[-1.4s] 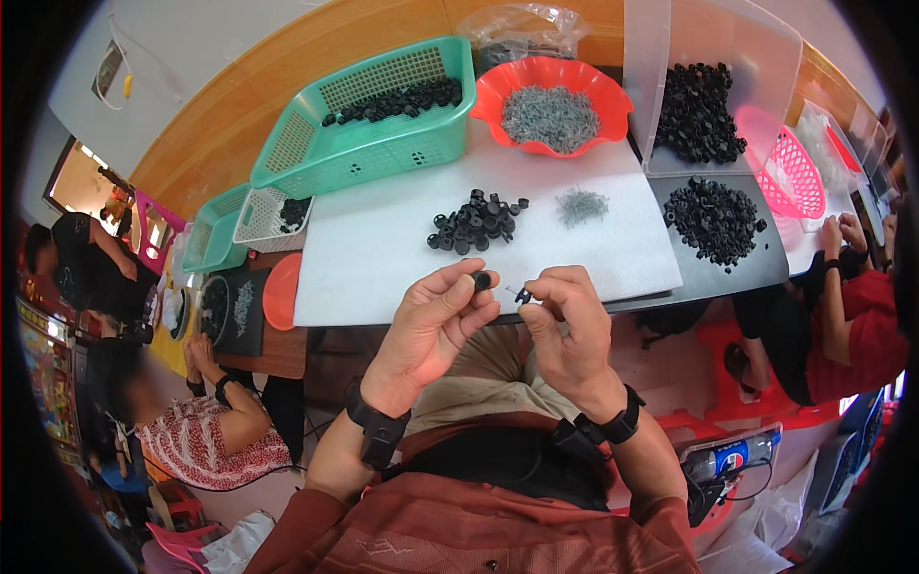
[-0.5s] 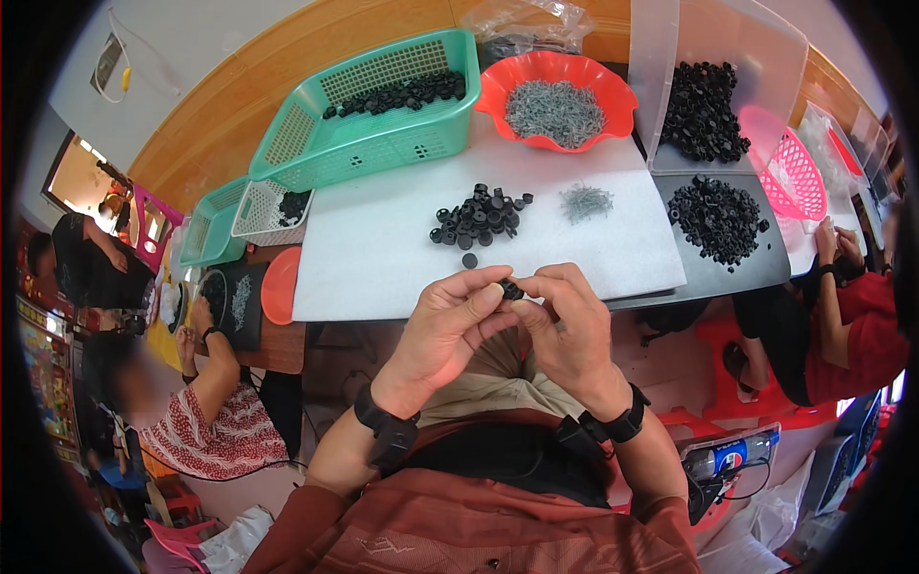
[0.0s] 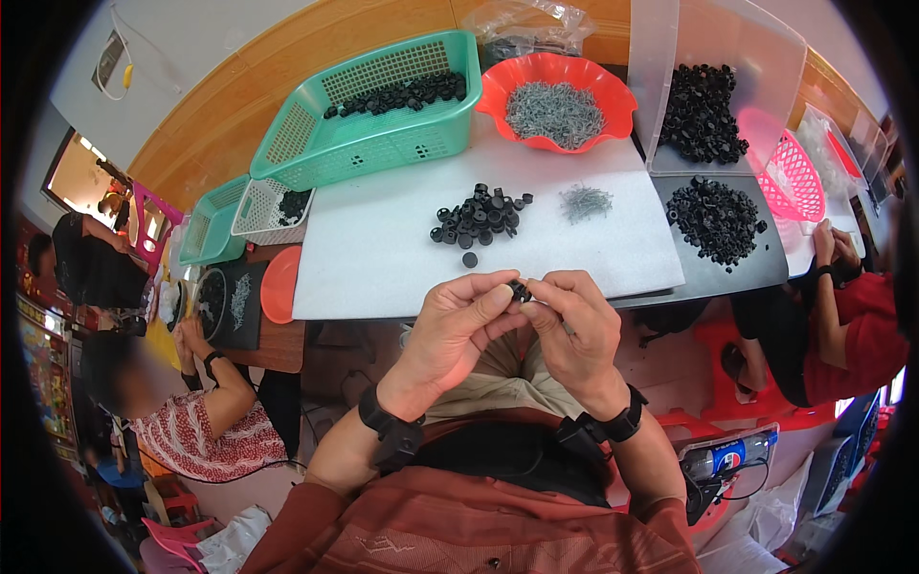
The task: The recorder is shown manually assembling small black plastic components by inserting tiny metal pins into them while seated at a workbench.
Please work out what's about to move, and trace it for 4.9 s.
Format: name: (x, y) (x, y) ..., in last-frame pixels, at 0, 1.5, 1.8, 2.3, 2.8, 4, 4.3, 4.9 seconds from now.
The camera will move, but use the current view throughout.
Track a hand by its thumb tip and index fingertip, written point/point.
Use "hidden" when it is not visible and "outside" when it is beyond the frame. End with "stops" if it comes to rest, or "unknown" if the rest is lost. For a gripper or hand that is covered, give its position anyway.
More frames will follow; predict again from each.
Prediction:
black plastic cap: (515, 290) (538, 310) (533, 313) hidden hidden hidden hidden hidden
left hand: (498, 292)/(515, 275) (526, 316)/(537, 299) (521, 314)/(531, 297) (516, 341)/(520, 317) (417, 178)/(412, 165) (441, 230)/(438, 212) (443, 232)/(441, 218) (444, 235)/(441, 219)
right hand: (522, 303)/(529, 283) (537, 318)/(547, 306) (531, 325)/(535, 297) (517, 349)/(520, 331) (525, 343)/(530, 314) (601, 129)/(605, 118) (585, 136)/(589, 118) (593, 131)/(589, 129)

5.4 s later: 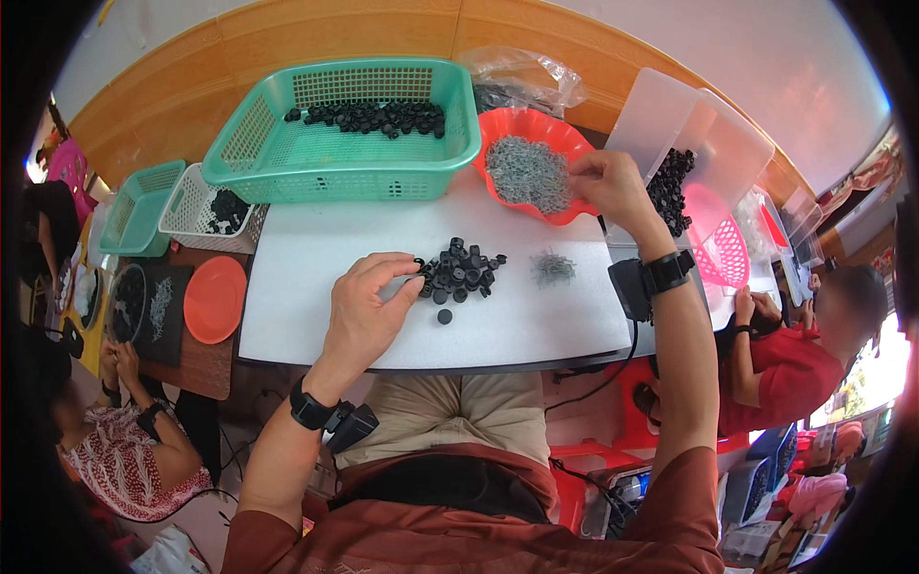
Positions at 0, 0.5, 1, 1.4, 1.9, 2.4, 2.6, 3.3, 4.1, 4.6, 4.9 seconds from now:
pinch of metal pins: (569, 184) (576, 252) (564, 261) (570, 264) hidden hidden hidden hidden hidden hidden hidden
left hand: (416, 284)/(414, 268) (413, 283)/(412, 265) (413, 283)/(412, 266) (413, 282)/(412, 265) (412, 282)/(411, 266) (413, 283)/(411, 267) (413, 283)/(412, 267) (415, 279)/(414, 265) (575, 442)/(582, 431) (555, 449)/(560, 431) (498, 433)/(507, 415)
right hand: (575, 184)/(574, 178) (582, 245)/(582, 239) (574, 264)/(573, 254) (580, 265)/(577, 257) (597, 271)/(593, 263) (586, 284)/(587, 273) (560, 309)/(571, 298) (564, 317)/(573, 317) (329, 534)/(279, 503) (420, 538)/(406, 525) (467, 439)/(457, 435)

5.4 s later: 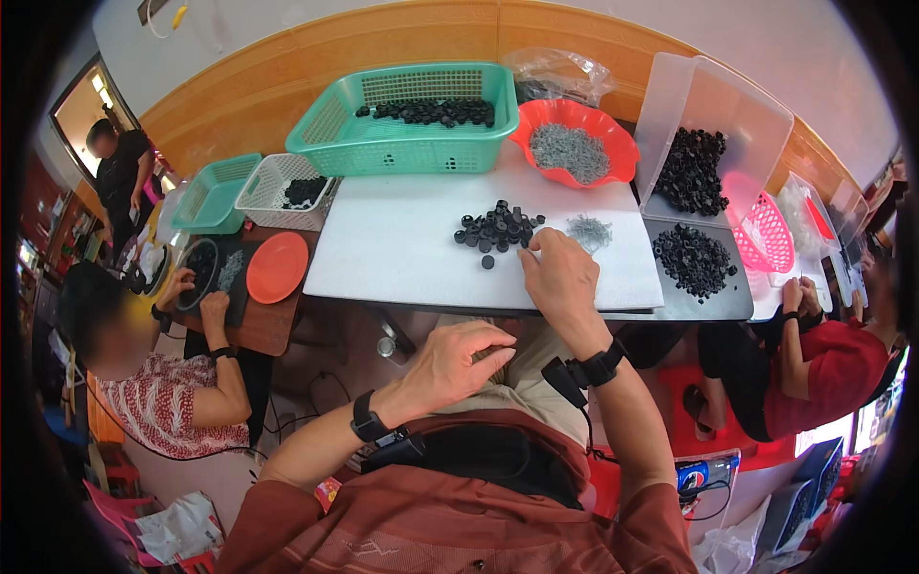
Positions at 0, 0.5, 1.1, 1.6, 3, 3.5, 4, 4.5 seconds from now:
small black plastic insert: hidden (520, 288) (518, 321) (528, 321) (546, 337) (543, 329) (540, 322) (537, 314)
tiny metal pin: hidden hidden hidden hidden hidden (587, 257) (570, 280) (545, 312)
left hand: (509, 354)/(509, 340) (499, 319)/(504, 304) (505, 310)/(524, 311) (514, 321)/(528, 314) (535, 340)/(544, 329) (534, 335)/(545, 325) (530, 322)/(544, 313) (522, 311)/(536, 306)
right hand: (525, 253)/(536, 249) (523, 296)/(524, 279) (523, 329)/(524, 314) (542, 321)/(546, 308) (596, 260)/(598, 259) (602, 264)/(598, 255) (599, 274)/(590, 263) (550, 324)/(551, 311)

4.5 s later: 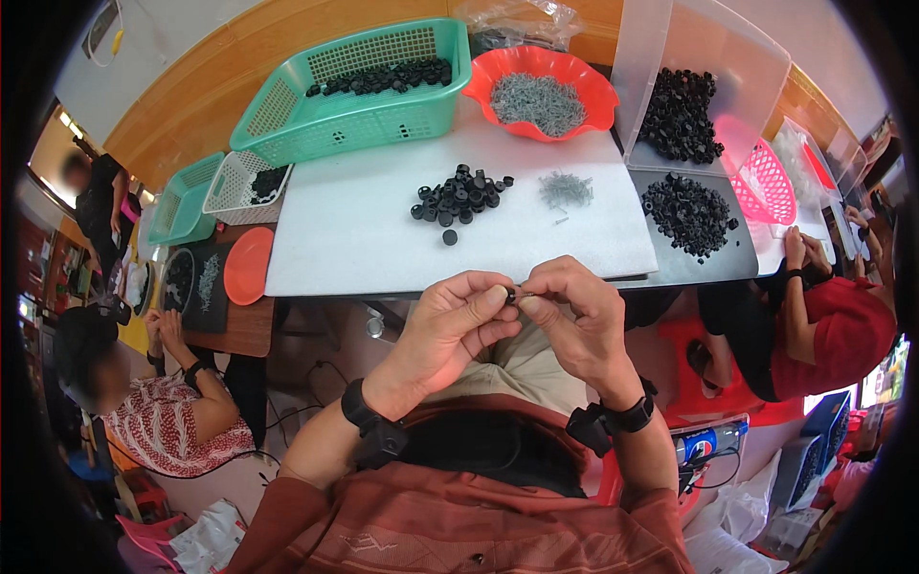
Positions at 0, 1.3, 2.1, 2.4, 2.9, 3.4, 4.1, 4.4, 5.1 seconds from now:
small black plastic insert: (510, 294) (516, 303) (519, 296) (521, 295) (523, 295) (525, 294) (546, 288) (543, 288) (540, 279)
black plastic cap: (449, 237) (449, 237) (449, 237) (449, 237) (449, 237) (449, 237) (452, 240) (453, 242) (490, 255)
tiny metal pin: (518, 291) hidden hidden hidden hidden hidden hidden hidden (529, 274)
left hand: (491, 292)/(508, 284) (498, 301)/(507, 297) (498, 291)/(515, 290) (502, 292)/(515, 286) (503, 292)/(514, 277) (506, 289)/(518, 278) (450, 251)/(448, 235) (450, 251)/(450, 237) (475, 260)/(488, 243)
right hand: (525, 304)/(525, 290) (514, 319)/(521, 287) (522, 307)/(522, 273) (524, 307)/(523, 275) (523, 306)/(528, 288) (524, 299)/(532, 283) (541, 295)/(550, 278) (541, 295)/(546, 279) (538, 286)/(541, 270)

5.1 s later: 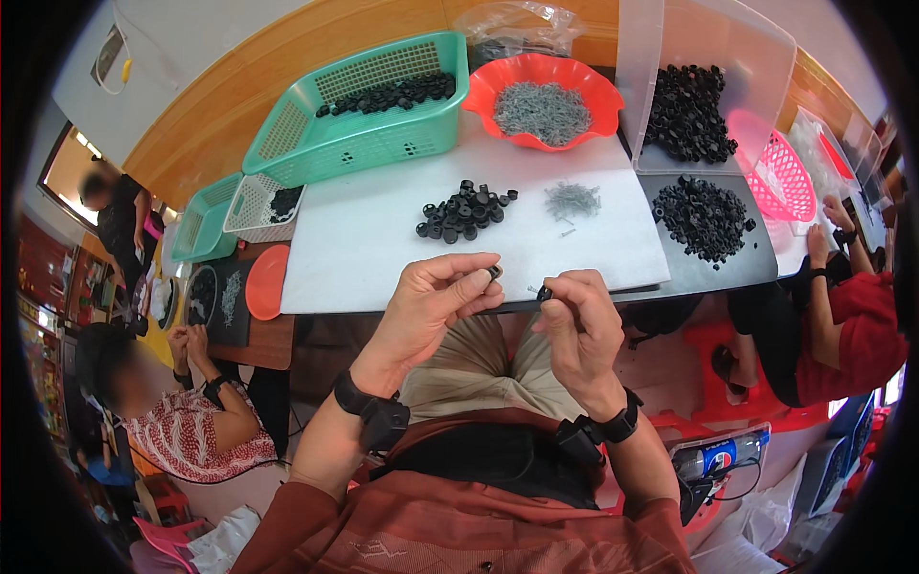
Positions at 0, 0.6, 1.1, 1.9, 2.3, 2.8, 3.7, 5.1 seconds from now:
small black plastic insert: (544, 294) (529, 289) (521, 291) (520, 291) (522, 294) (525, 295) hidden hidden
black plastic cap: (494, 271) (503, 280) (506, 283) (512, 285) (518, 289) (522, 291) (531, 300) (501, 272)
left hand: (479, 277)/(493, 259) (482, 274)/(498, 264) (484, 275)/(502, 266) (490, 278)/(510, 271) (497, 283)/(515, 280) (502, 285)/(519, 282) (517, 300)/(529, 294) (498, 278)/(490, 261)
right hand: (542, 301)/(545, 285) (527, 297)/(531, 280) (519, 299)/(527, 279) (517, 298)/(522, 281) (519, 305)/(528, 289) (526, 302)/(532, 285) (533, 307)/(537, 293) (526, 340)/(531, 300)

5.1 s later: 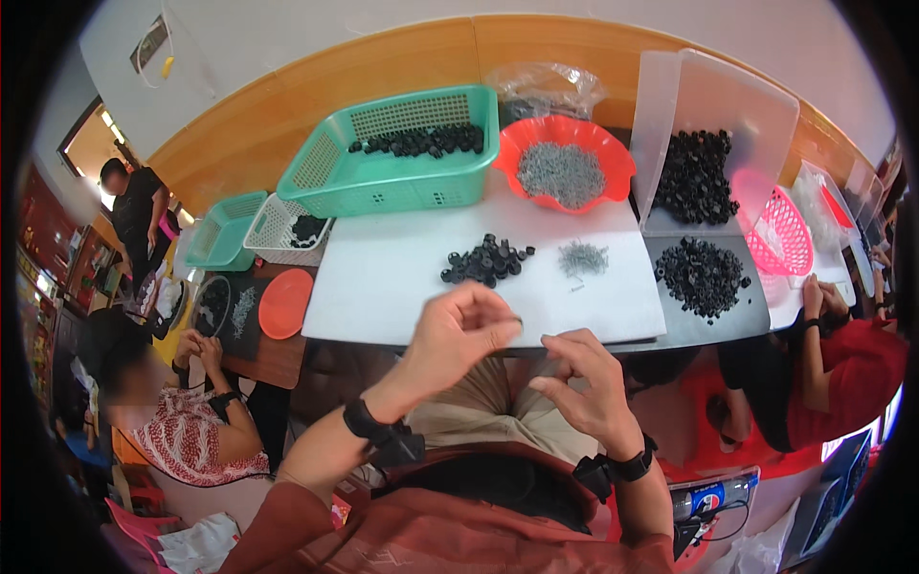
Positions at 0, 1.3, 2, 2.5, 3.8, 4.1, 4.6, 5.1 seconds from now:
small black plastic insert: (530, 250) (531, 250) (525, 290) (520, 326) (526, 335) (526, 337) (532, 343) (534, 342)
tiny metal pin: (576, 288) (576, 288) (576, 288) hidden (532, 330) (532, 333) (542, 342) (529, 332)
left hand: (513, 325)/(506, 309) (468, 299)/(468, 285) (510, 331)/(515, 314) (520, 338)/(526, 320) (517, 343)/(529, 328) (519, 344)/(530, 331) (524, 347)/(535, 339) (517, 339)/(530, 329)
right hand: (533, 381)/(540, 346) (554, 260)/(538, 247) (522, 334)/(520, 317) (590, 291)/(579, 287) (536, 334)/(533, 326) (534, 340)/(533, 329) (532, 357)/(535, 330) (527, 355)/(534, 323)

